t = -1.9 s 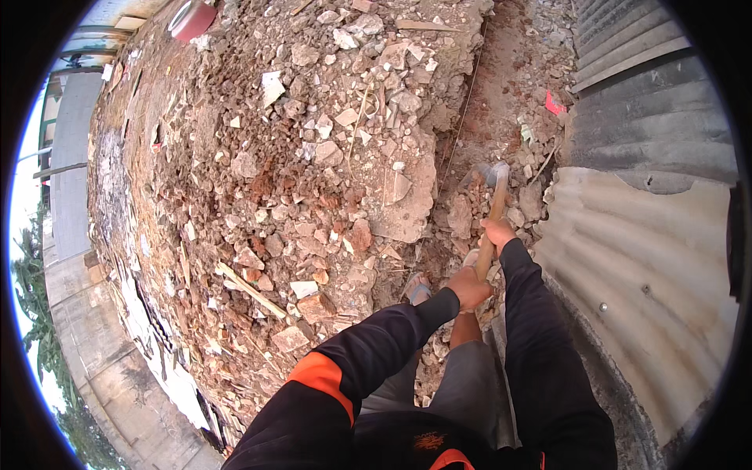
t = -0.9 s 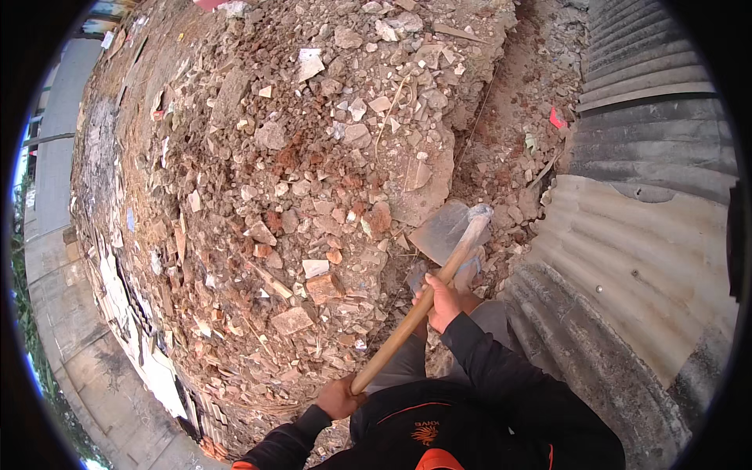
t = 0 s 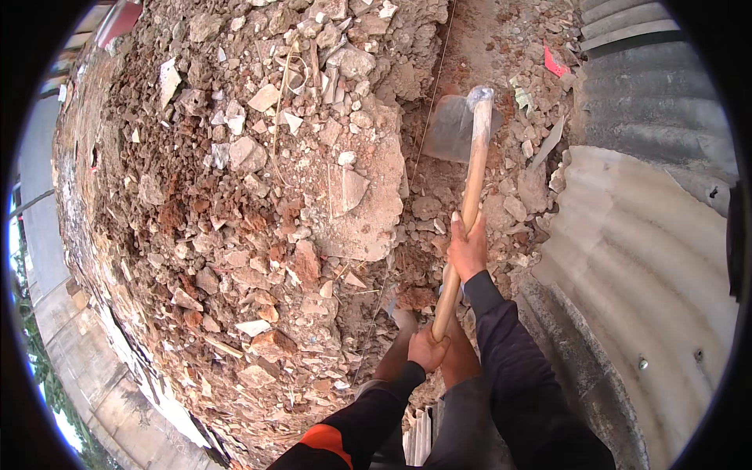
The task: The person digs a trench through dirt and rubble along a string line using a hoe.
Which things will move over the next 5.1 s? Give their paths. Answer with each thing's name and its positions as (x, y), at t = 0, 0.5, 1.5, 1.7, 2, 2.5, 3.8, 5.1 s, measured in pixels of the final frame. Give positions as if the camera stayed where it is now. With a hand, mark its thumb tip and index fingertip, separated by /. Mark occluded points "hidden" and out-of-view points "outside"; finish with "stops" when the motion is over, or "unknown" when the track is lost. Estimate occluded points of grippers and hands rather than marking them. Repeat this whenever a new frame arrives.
hoe with wooden handle: (472, 194) (469, 196) (446, 218) (442, 222) (441, 264) (448, 301) (358, 438) (457, 218)
left hand: (449, 328)/(441, 319) (450, 331)/(440, 323) (437, 339)/(431, 334) (428, 348)/(422, 342) (425, 376)/(418, 370) (434, 408)/(431, 400) outside (429, 345)/(421, 338)
right hand: (456, 207)/(472, 203) (454, 201)/(472, 200) (436, 215)/(459, 211) (432, 228)/(451, 224) (426, 270)/(450, 262) (433, 301)/(448, 298) (349, 423)/(355, 415) (429, 253)/(448, 242)

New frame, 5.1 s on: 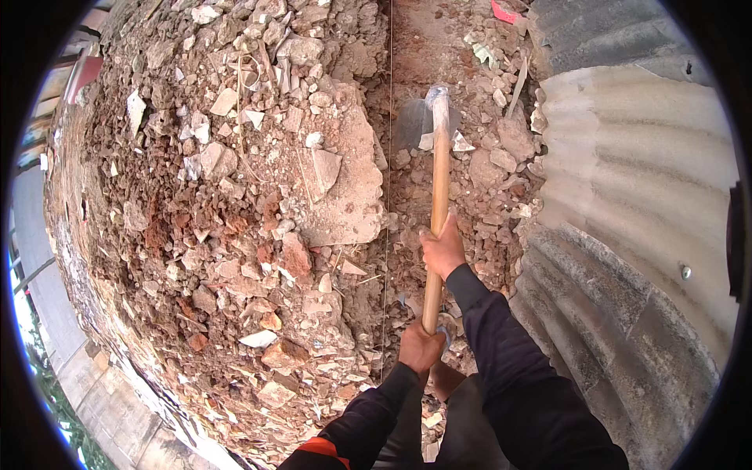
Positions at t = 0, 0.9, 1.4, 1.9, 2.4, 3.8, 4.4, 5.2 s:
hoe with wooden handle: (441, 188) (436, 252) (439, 272) (453, 281) (435, 297) (458, 331) (419, 287) (419, 292)
left hand: (440, 330)/(431, 325) (437, 371)/(431, 364) (441, 380)/(437, 382) (450, 387)/(444, 384) (434, 389)/(429, 391) (431, 421)/(426, 413) (416, 382)/(411, 378) (417, 379)/(412, 372)
right hand: (419, 231)/(438, 217) (421, 265)/(441, 256) (423, 281)/(441, 268) (433, 292)/(450, 281) (421, 308)/(437, 296) (434, 367)/(441, 362) (405, 301)/(419, 292) (403, 306)/(411, 304)

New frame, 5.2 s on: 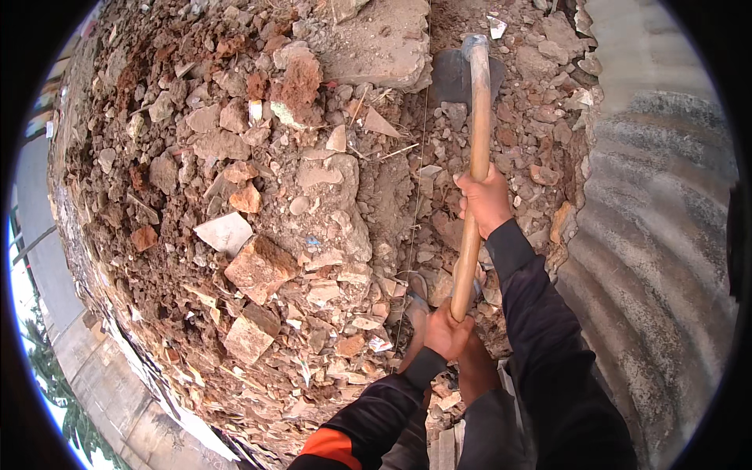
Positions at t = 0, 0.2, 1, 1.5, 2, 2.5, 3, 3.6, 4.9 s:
hoe with wooden handle: (479, 157) (486, 153) (500, 257) (544, 175) (484, 240) (503, 164) (502, 147) (493, 164) (545, 276)
left hand: (470, 316)/(460, 306) (467, 306)/(456, 300) (463, 423)/(458, 419) (483, 380)/(478, 375) (491, 395)/(487, 390) (478, 320)/(467, 316) (490, 307)/(479, 298) (491, 322)/(478, 312) (536, 452)/(523, 451)
right hand: (457, 177)/(468, 175) (469, 172)/(479, 169) (479, 317)/(489, 308) (511, 262)/(514, 259) (473, 297)/(479, 292) (480, 206)/(488, 200) (484, 180)/(489, 182) (479, 165)/(498, 160) (498, 264)/(508, 250)

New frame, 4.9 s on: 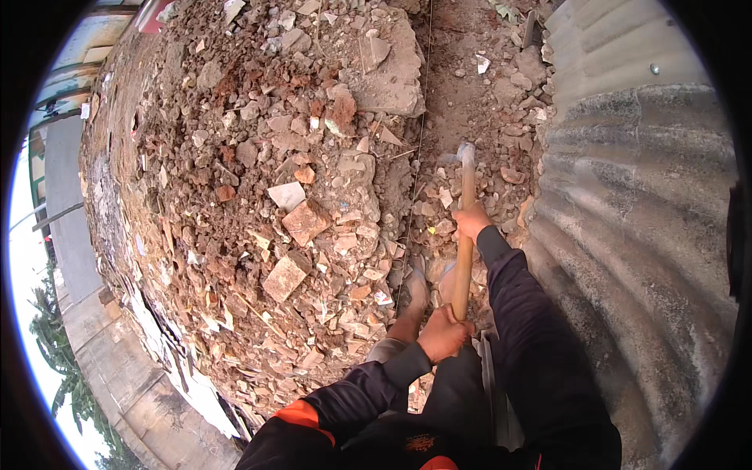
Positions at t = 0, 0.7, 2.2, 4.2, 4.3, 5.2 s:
hoe with wooden handle: (468, 211) (239, 388) (433, 236) (447, 177) (451, 192) (451, 238)
left hand: (467, 325)/(459, 326) (184, 434)/(181, 427) (437, 329)/(436, 334) (437, 282)/(432, 282) (435, 297)/(431, 297) (434, 337)/(432, 328)
right hand: (448, 212)/(460, 210) (288, 327)/(290, 328) (425, 246)/(439, 244) (436, 186)/(449, 189) (435, 202)/(447, 204) (438, 254)/(447, 255)

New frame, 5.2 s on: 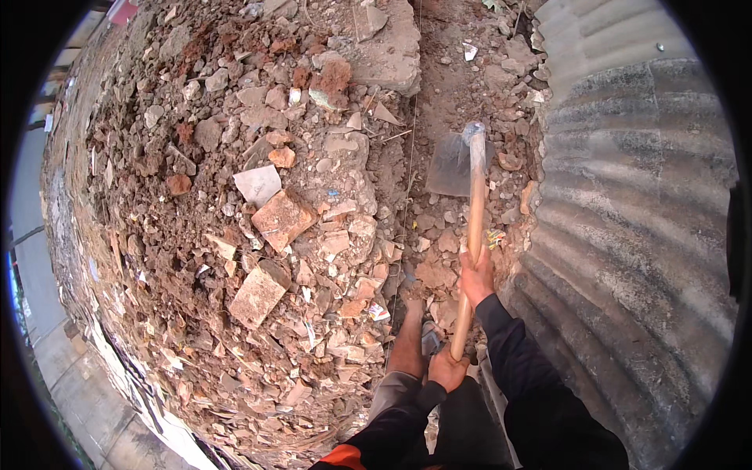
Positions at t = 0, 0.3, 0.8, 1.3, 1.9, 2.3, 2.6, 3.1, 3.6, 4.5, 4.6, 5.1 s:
hoe with wooden handle: (476, 223) (461, 160) (476, 173) (461, 260) (464, 273) (480, 337) (433, 435) (454, 404) (451, 290) (454, 268) (445, 281) (464, 241)
left hand: (469, 348)/(461, 338) (458, 280)/(450, 279) (459, 301)/(452, 297) (459, 367)/(456, 367) (469, 372)/(469, 371) (479, 432)/(478, 434) outside outside outside (436, 365)/(428, 364) (433, 376)/(427, 374) (438, 341)/(430, 334)
right hand: (465, 244)/(472, 244) (455, 165)/(467, 169) (464, 190)/(474, 194) (442, 268)/(456, 266) (448, 277)/(459, 273) (459, 318)/(463, 316) (428, 393)/(431, 393) (433, 400)/(443, 395) (439, 286)/(448, 281) (441, 279)/(451, 277) (430, 293)/(440, 288) (449, 252)/(458, 252)

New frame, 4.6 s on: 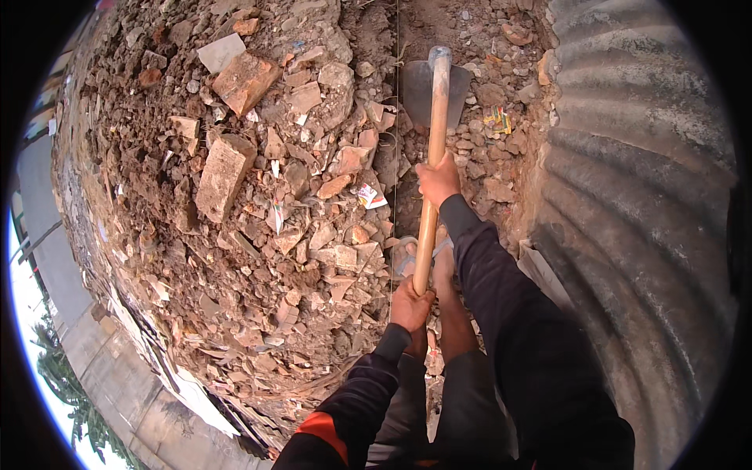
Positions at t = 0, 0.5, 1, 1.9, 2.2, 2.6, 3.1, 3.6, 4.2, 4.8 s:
hoe with wooden handle: (437, 147) (453, 87) (503, 100) (449, 33) (441, 44) (459, 60) (472, 185) (433, 153) (459, 137) (490, 145)
left hand: (432, 290)/(425, 287) (436, 234)/(426, 227) (466, 267)/(456, 256) (456, 133)/(448, 130) (449, 157)/(440, 154) (443, 174)/(429, 164) (472, 352)/(465, 344) (458, 289)/(450, 281) (443, 305)/(436, 293) (454, 314)/(447, 301)
right hand: (420, 163)/(433, 160) (435, 100)/(450, 106) (478, 139)/(492, 128) (432, 39)/(449, 43) (426, 64)/(444, 64) (440, 78)/(453, 79) (452, 247)/(470, 233) (438, 175)/(449, 183) (444, 156)/(455, 165) (465, 164)/(475, 171)

